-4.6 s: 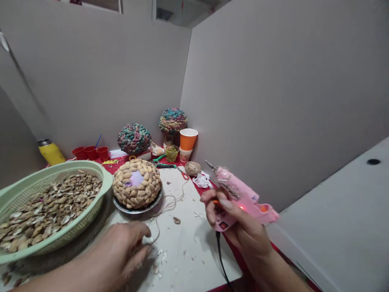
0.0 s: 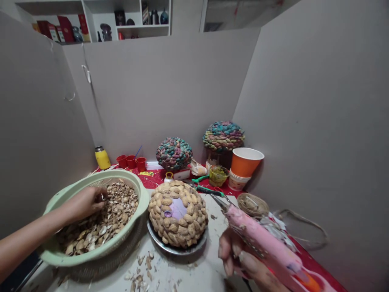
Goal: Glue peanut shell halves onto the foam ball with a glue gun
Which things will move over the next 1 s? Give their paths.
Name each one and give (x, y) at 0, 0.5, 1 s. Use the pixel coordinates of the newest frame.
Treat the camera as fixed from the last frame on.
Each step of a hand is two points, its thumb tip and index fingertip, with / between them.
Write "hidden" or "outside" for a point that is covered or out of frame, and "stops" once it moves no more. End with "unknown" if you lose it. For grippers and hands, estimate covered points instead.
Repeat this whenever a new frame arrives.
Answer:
peanut shell half: hidden (105, 195) (124, 226)
left hand: (105, 206)/(108, 203) (108, 192)/(108, 191) (122, 226)/(121, 216)

